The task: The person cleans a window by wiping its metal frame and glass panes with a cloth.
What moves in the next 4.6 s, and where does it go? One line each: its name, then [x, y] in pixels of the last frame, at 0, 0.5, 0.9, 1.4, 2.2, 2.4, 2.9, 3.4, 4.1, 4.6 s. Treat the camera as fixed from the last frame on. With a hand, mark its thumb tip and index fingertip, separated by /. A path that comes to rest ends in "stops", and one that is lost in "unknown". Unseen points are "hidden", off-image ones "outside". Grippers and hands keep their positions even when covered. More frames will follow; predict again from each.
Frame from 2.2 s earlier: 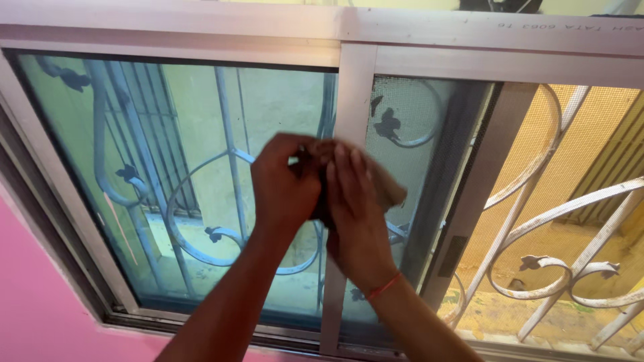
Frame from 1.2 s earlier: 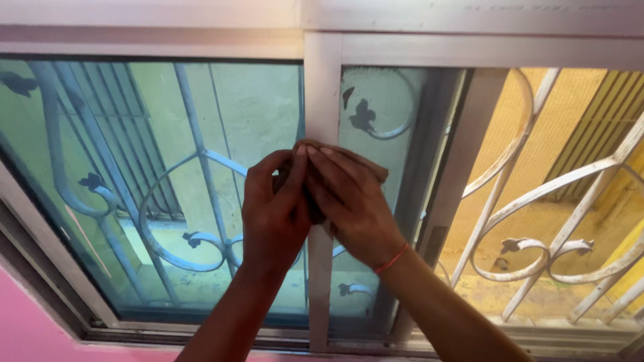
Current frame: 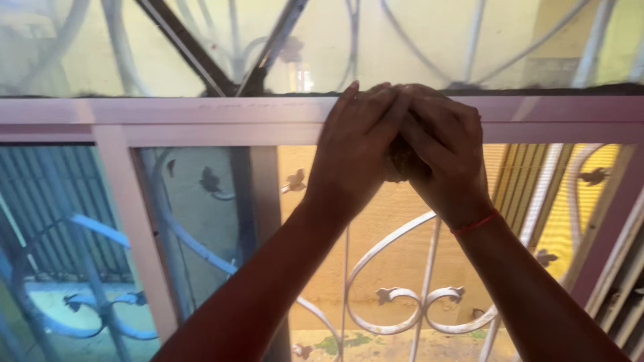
brown cleaning cloth: [404, 139] [529, 126] [547, 131] [479, 134] [199, 142] [167, 152] [120, 152] [66, 141] [188, 175] [222, 195]
left hand: [393, 132]/[407, 88] [527, 119]/[546, 72] [542, 110]/[557, 78] [494, 132]/[498, 134] [173, 133]/[171, 119] [129, 141]/[136, 131] [94, 143]/[93, 136] [31, 124]/[41, 112] [180, 198]/[178, 162] [217, 213]/[219, 186]
right hand: [392, 132]/[393, 109] [519, 130]/[521, 101] [535, 130]/[537, 101] [501, 148]/[508, 99] [205, 140]/[198, 117] [179, 150]/[163, 128] [134, 152]/[115, 134] [67, 140]/[51, 121] [190, 198]/[170, 169] [224, 223]/[217, 192]

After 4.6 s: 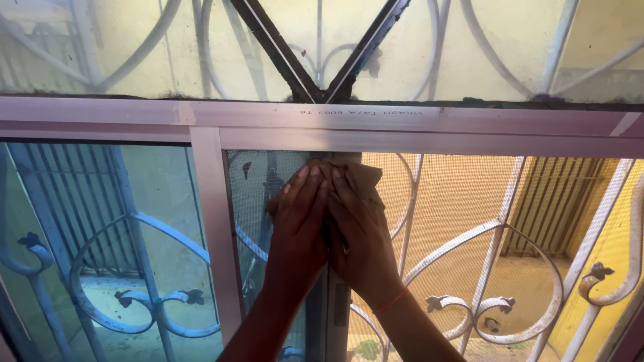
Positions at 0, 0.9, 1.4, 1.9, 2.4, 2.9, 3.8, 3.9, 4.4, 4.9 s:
brown cleaning cloth: [328, 191] [271, 197] [163, 197] [196, 213] [357, 214] [425, 222] [247, 231] [242, 235] [321, 232] [345, 231]
sliding mesh screen panel: [428, 261] [378, 272] [310, 270] [282, 282] [259, 274] [267, 264] [129, 277] [122, 280] [158, 271] [158, 271]
sliding glass window panel: [156, 251] [156, 251] [156, 251] [156, 251] [156, 251] [156, 251] [156, 251] [156, 251] [156, 251] [166, 261]
left hand: [320, 209]/[327, 181] [251, 215]/[258, 188] [150, 217]/[147, 191] [168, 236]/[177, 213] [339, 233]/[345, 211] [424, 244]/[429, 217] [226, 254]/[236, 231] [225, 257]/[235, 234] [331, 248]/[341, 228] [354, 250]/[361, 227]
right hand: [329, 221]/[326, 187] [261, 223]/[256, 194] [163, 225]/[149, 198] [204, 236]/[176, 217] [342, 237]/[343, 215] [427, 254]/[424, 222] [251, 263]/[236, 240] [252, 257]/[230, 242] [338, 252]/[335, 232] [344, 258]/[345, 239]

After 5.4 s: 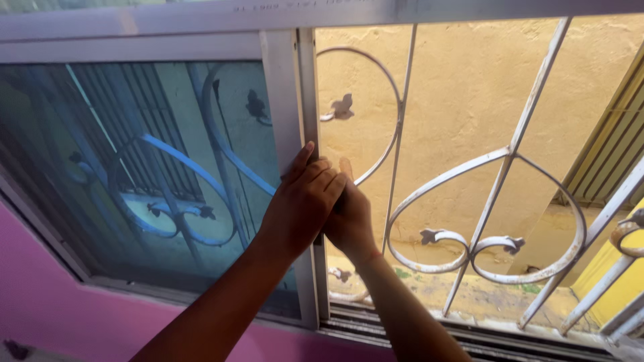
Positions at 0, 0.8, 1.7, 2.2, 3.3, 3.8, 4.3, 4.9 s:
brown cleaning cloth: [324, 191] [419, 215] [411, 194] [461, 202] outside outside outside outside
sliding glass window panel: [171, 186] [254, 206] [276, 205] [308, 189] [436, 183] [447, 180] [433, 167] [433, 167]
left hand: [328, 189]/[339, 174] [421, 221]/[430, 208] [395, 214]/[405, 175] [444, 231]/[457, 199] outside [643, 164]/outside [593, 144]/[626, 105] [629, 176]/outside
right hand: [310, 195]/[323, 179] [410, 221]/[413, 223] [387, 218]/[417, 175] [446, 229]/[461, 191] outside [631, 163]/outside [595, 138]/outside [634, 162]/outside

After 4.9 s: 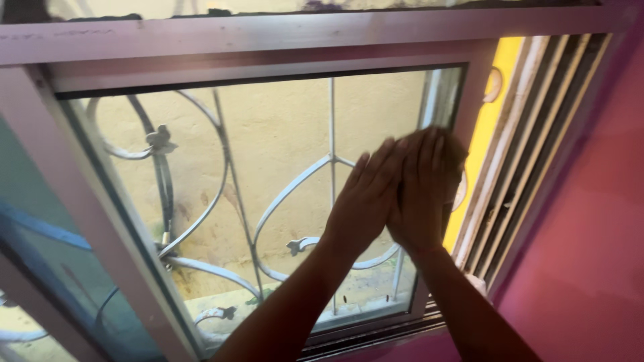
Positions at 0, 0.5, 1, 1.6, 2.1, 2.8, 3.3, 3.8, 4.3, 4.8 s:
brown cleaning cloth: [427, 165] [417, 204] [409, 230] [394, 259] [379, 293] [328, 281] [217, 180] [183, 142] [300, 112] [396, 116]
sliding glass window panel: [252, 211] [252, 211] [252, 211] [252, 211] [252, 211] [252, 211] [252, 211] [91, 235] [203, 191] [243, 187]
left hand: [389, 187]/[404, 154] [387, 228]/[398, 197] [373, 252]/[390, 223] [364, 276]/[379, 249] [360, 309]/[378, 285] [299, 301]/[328, 278] [171, 233]/[152, 194] [160, 178]/[135, 144] [283, 145]/[277, 112] [371, 150]/[382, 118]
right hand: [389, 176]/[414, 135] [385, 216]/[408, 184] [373, 239]/[402, 208] [358, 266]/[393, 240] [342, 294]/[380, 275] [293, 284]/[328, 266] [180, 216]/[173, 171] [161, 180]/[141, 122] [283, 140]/[274, 92] [375, 132]/[384, 93]

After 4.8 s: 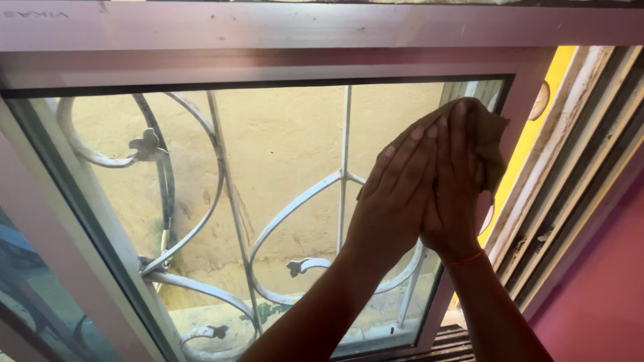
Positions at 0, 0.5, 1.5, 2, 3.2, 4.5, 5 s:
brown cleaning cloth: [453, 149] [498, 143] [412, 152] [251, 175] [119, 238] [175, 265] [198, 285]
sliding glass window panel: [257, 226] [282, 223] [291, 240] [272, 261] [264, 259] [316, 220] [316, 220]
left hand: [416, 189]/[433, 151] [471, 182]/[481, 139] [355, 185]/[367, 137] [195, 220]/[189, 167] [71, 275]/[47, 233] [156, 311]/[130, 277] [186, 324]/[149, 304]
right hand: [423, 167]/[438, 119] [472, 161]/[490, 110] [352, 174]/[385, 110] [216, 208]/[219, 145] [80, 273]/[42, 217] [148, 322]/[119, 265] [178, 332]/[152, 288]

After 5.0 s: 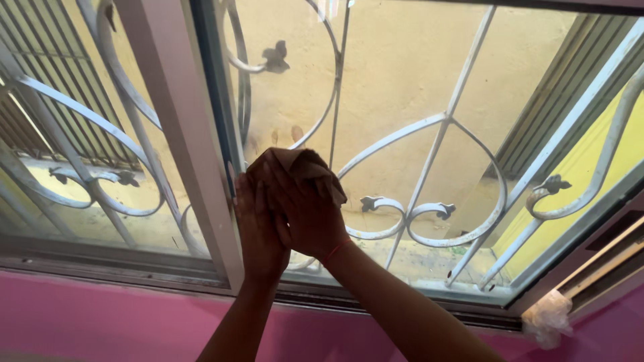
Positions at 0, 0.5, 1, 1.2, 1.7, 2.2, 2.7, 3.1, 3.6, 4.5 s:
brown cleaning cloth: [296, 181] [308, 234] [349, 244] [381, 245] [476, 239] [613, 184] outside [509, 42] [419, 74] [364, 47]
left hand: [280, 210]/[259, 185] [294, 253]/[275, 227] [336, 263]/[319, 236] [362, 263]/[352, 235] [447, 252]/[463, 220] [579, 185]/[637, 149] [599, 89]/outside [449, 81]/outside [371, 106]/[397, 40] [329, 94]/[325, 33]
right hand: [277, 210]/[268, 170] [295, 254]/[283, 228] [333, 262]/[324, 232] [365, 260]/[364, 230] [446, 251]/[469, 220] [549, 179]/[627, 156] [579, 72]/outside [449, 81]/outside [369, 96]/[427, 19] [329, 89]/[343, 14]

